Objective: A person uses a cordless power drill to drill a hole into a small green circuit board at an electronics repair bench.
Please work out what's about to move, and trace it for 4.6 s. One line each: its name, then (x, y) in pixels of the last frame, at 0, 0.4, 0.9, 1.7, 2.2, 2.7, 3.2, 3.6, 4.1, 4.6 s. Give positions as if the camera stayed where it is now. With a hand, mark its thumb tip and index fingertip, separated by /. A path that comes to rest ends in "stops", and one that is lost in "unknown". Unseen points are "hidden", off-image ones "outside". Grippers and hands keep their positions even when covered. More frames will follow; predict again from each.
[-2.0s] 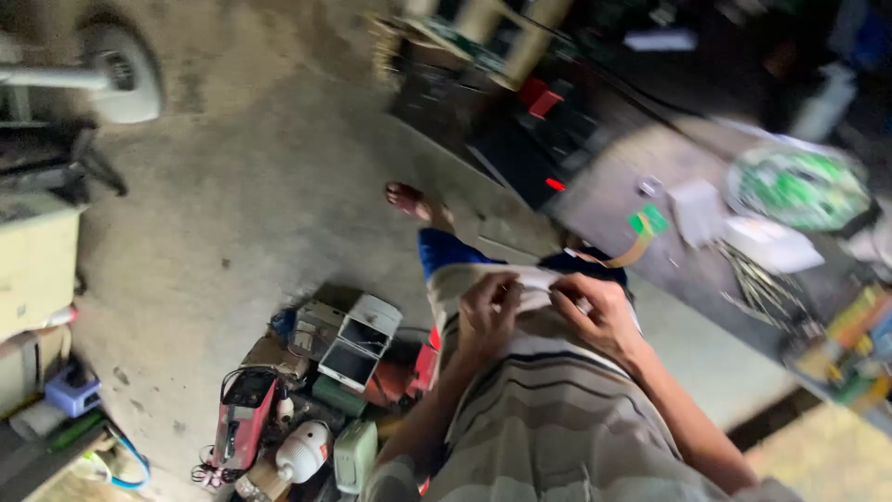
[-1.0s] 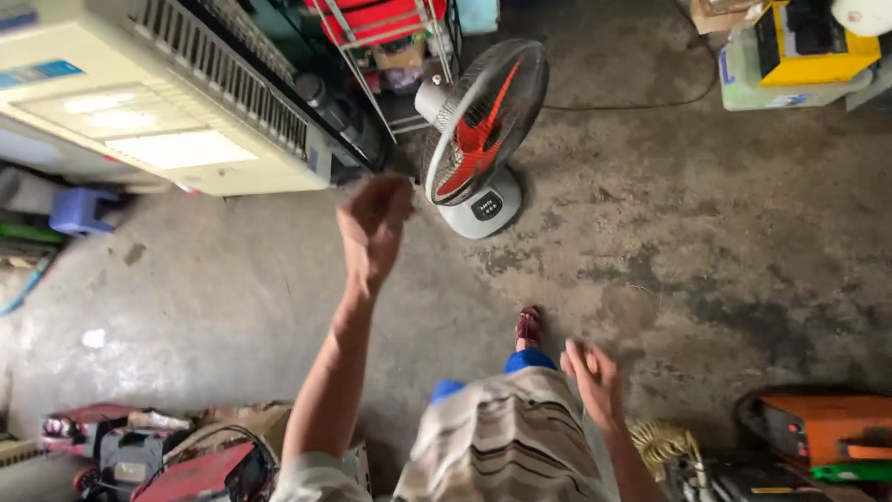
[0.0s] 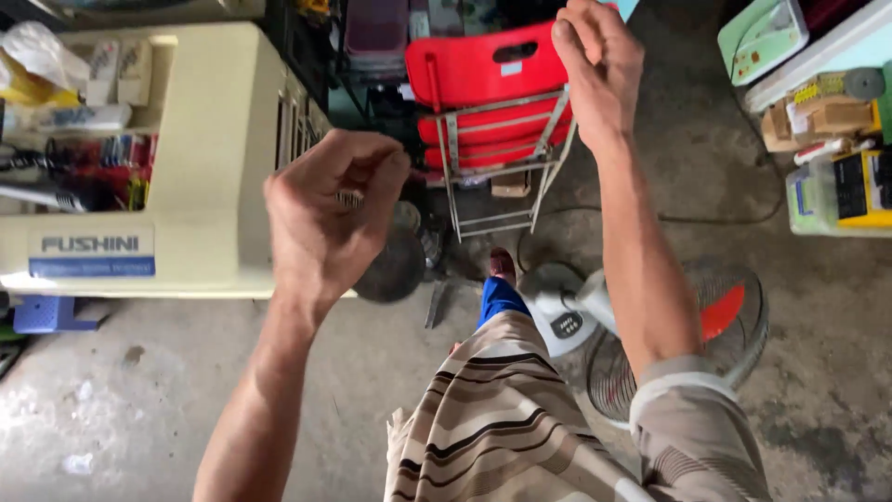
pink and gold cordless drill: hidden outside outside outside outside outside outside outside (522, 76) (721, 443)
left hand: (397, 160)/(400, 164) outside outside unknown
right hand: (563, 20)/(594, 56) outside outside outside outside outside outside outside (539, 50)/(534, 36) (620, 495)/(617, 473)

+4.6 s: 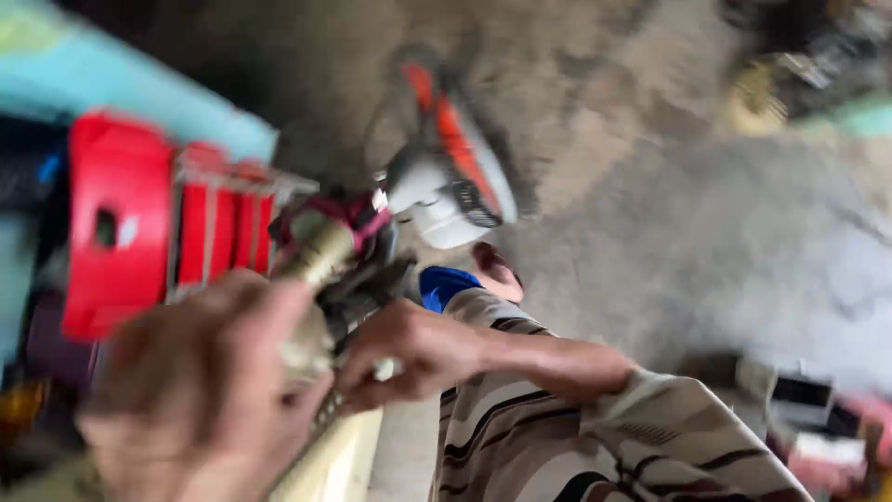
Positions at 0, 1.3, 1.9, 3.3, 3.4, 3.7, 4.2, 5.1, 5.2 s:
pink and gold cordless drill: (314, 286) outside outside outside outside outside outside outside outside
left hand: (309, 324)/(298, 294) outside outside outside outside outside outside outside outside
right hand: (349, 390)/(339, 379) outside outside outside outside outside outside outside outside

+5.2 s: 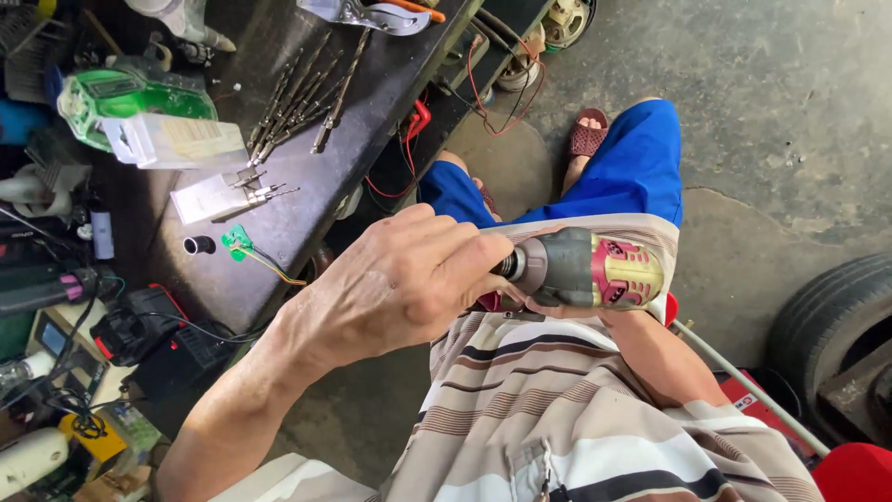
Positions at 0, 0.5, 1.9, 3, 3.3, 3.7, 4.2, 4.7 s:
pink and gold cordless drill: (588, 269) (577, 274) (585, 262) (525, 270) (517, 275) (510, 278) (518, 279) (528, 283)
small green circuit board with wires: (237, 241) (237, 241) (237, 241) (269, 238) (279, 243) (286, 251) (295, 277) (300, 283)
small hex-shank drill bit: hidden hidden (478, 200) (453, 234) (444, 243) (431, 247) (440, 246) (451, 251)
left hand: (502, 267)/(497, 255) (476, 269)/(490, 257) (417, 219)/(432, 221) (262, 250)/(219, 242) (273, 252)/(246, 244) (281, 257)/(248, 237) (280, 278)/(281, 289) (285, 279)/(282, 292)
right hand: (578, 286)/(572, 284) (580, 298)/(574, 295) (584, 299)/(580, 298) (531, 295)/(529, 292) (521, 296)/(520, 293) (509, 291)/(509, 287) (524, 286)/(525, 280) (535, 292)/(539, 285)

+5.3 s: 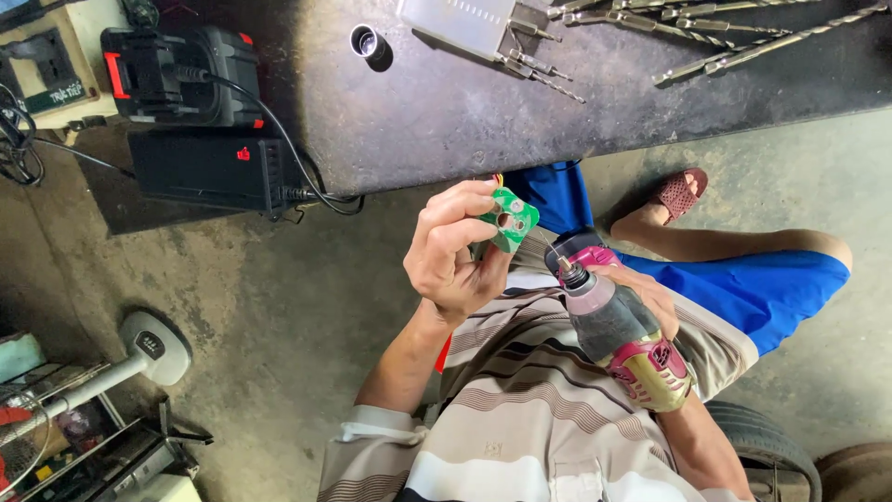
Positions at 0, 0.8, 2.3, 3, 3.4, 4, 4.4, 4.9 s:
left hand: (513, 215)/(498, 233) (515, 215)/(503, 233) (519, 217)/(508, 215) (513, 215)/(497, 220) (514, 214)/(497, 221) (515, 213)/(496, 220) (515, 213)/(497, 221) (525, 212)/(519, 214)
right hand: (626, 345)/(641, 343) (634, 349)/(652, 346) (642, 352)/(666, 346) (646, 359)/(672, 351) (644, 356)/(670, 345) stops

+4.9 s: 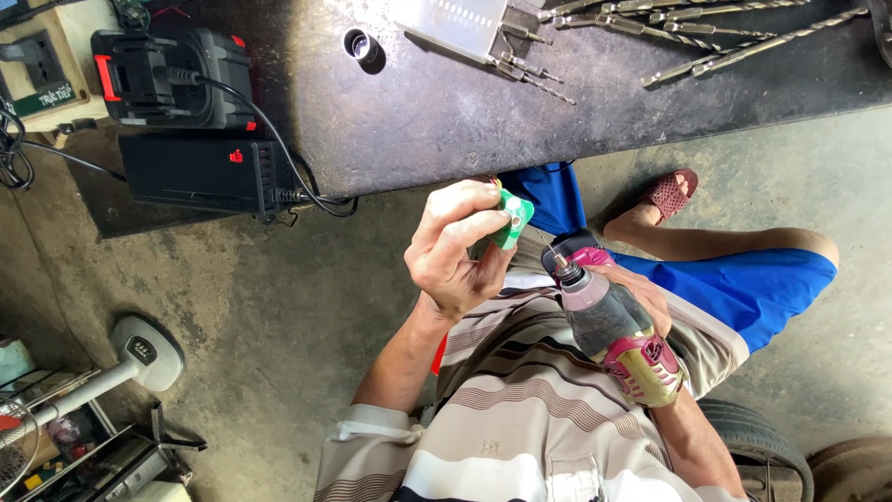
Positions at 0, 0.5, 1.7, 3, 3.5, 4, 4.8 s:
pink and gold cordless drill: (616, 329) (609, 320) (559, 291) stops
small green circuit board with wires: (510, 216) (502, 193) (515, 159) (508, 157) stops
small hex-shank drill bit: (555, 254) (547, 231) (497, 189) (508, 185) stops
left hand: (518, 217)/(511, 218) (504, 196)/(509, 185) (494, 169)/(513, 131) (505, 165)/(514, 129) (500, 163)/(513, 127) stops
right hand: (634, 355)/(657, 342) (629, 358)/(648, 345) (556, 305)/(564, 266) (567, 287)/(558, 268) (572, 283)/(558, 265) (570, 279)/(559, 261) (572, 282)/(554, 256)

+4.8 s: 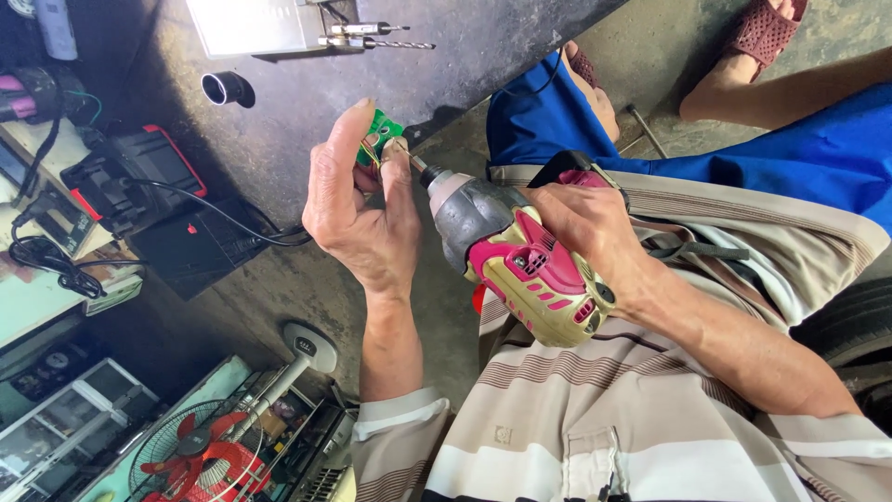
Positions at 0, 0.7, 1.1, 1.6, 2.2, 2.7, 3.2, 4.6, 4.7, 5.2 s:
right hand: (516, 246)/(510, 213) (513, 243)/(510, 211) (516, 246)/(512, 213) (516, 249)/(515, 217) (515, 248)/(517, 218) (517, 245)/(516, 218) (518, 246)/(514, 215) (525, 254)/(533, 233) (525, 244)/(532, 232) (526, 229)/(530, 230)

